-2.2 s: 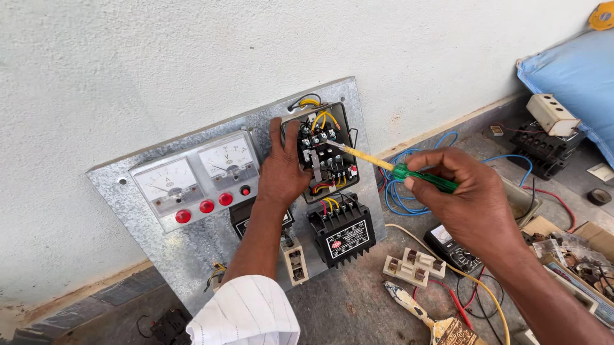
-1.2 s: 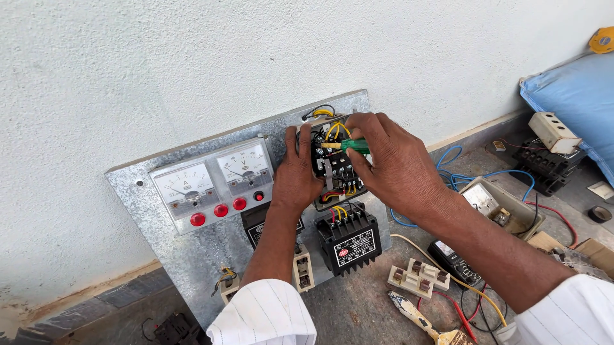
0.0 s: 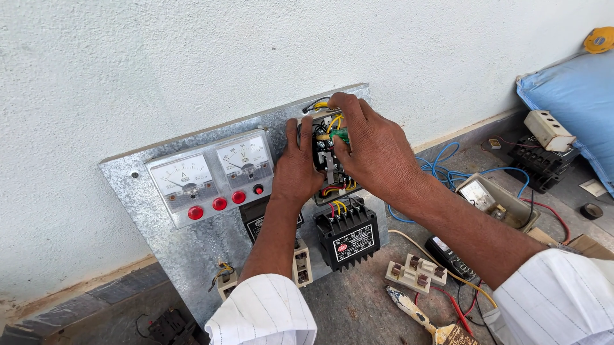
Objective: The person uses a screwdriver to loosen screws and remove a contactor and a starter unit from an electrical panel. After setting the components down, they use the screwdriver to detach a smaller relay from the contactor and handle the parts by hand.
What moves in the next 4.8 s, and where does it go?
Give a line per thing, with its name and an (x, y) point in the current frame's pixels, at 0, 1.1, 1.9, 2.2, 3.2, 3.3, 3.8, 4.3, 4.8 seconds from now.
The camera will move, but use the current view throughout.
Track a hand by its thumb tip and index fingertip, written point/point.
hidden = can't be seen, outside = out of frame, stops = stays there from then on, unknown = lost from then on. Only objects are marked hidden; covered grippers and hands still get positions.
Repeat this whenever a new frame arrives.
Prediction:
right hand: (336, 141)/(336, 101) (340, 150)/(336, 126) (333, 145)/(340, 123) (335, 142)/(349, 122) (331, 141)/(347, 126) (334, 140)/(352, 129) (328, 142)/(348, 128) (334, 141)/(353, 130) (339, 148)/(360, 132)

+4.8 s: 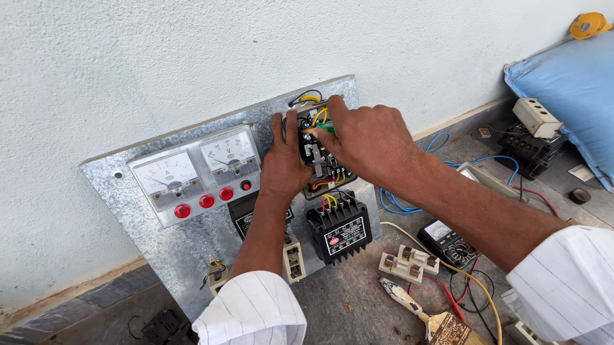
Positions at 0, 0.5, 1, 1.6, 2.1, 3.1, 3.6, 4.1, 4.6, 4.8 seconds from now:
green-handled screwdriver with yellow shaft: (320, 128) (319, 126) (317, 124) (320, 128) (316, 123) (321, 128) (396, 123) (411, 124) (394, 131) (389, 130)
left hand: (306, 167)/(291, 110) (306, 169)/(290, 111) (305, 170)/(291, 113) (305, 167)/(292, 110) (304, 166)/(290, 110) (302, 166)/(292, 111) (305, 168)/(295, 110) (319, 163)/(305, 107) (326, 166)/(314, 108) (326, 168)/(315, 108)
right hand: (326, 140)/(347, 123) (321, 132)/(338, 118) (319, 129)/(340, 116) (321, 136)/(335, 115) (317, 132)/(336, 116) (317, 133)/(339, 117) (410, 126)/(429, 128) (421, 136)/(433, 123) (400, 153)/(409, 135) (397, 154)/(402, 135)

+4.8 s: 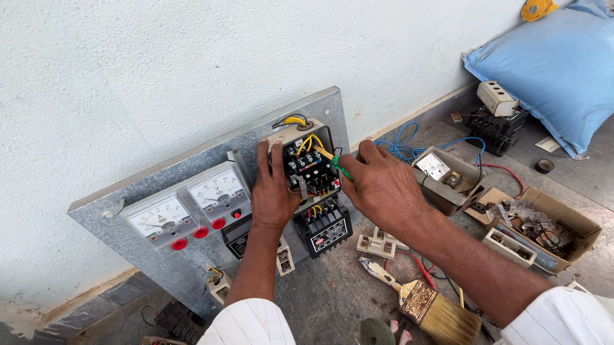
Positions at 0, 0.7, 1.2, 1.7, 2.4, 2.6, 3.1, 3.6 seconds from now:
right hand: (342, 181)/(346, 164) (350, 178)/(347, 158) (340, 180)/(351, 169) (337, 174)/(346, 160) (343, 171)/(361, 169) (347, 175)/(354, 159) (351, 173)/(351, 160) (340, 175)/(358, 171)

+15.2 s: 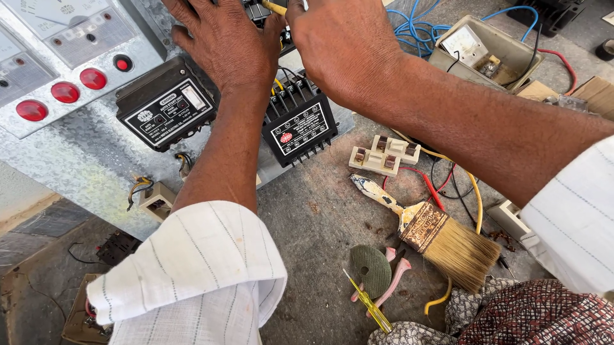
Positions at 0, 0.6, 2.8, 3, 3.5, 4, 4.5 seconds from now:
green-handled screwdriver with yellow shaft: (281, 11) (283, 2) (290, 2) outside (298, 2) outside (288, 1)
right hand: (317, 41)/outside (291, 18)/(304, 12) (303, 6)/(316, 10) (308, 14)/(326, 19) (323, 20)/(326, 13) outside/(327, 26) (310, 14)/(317, 12)

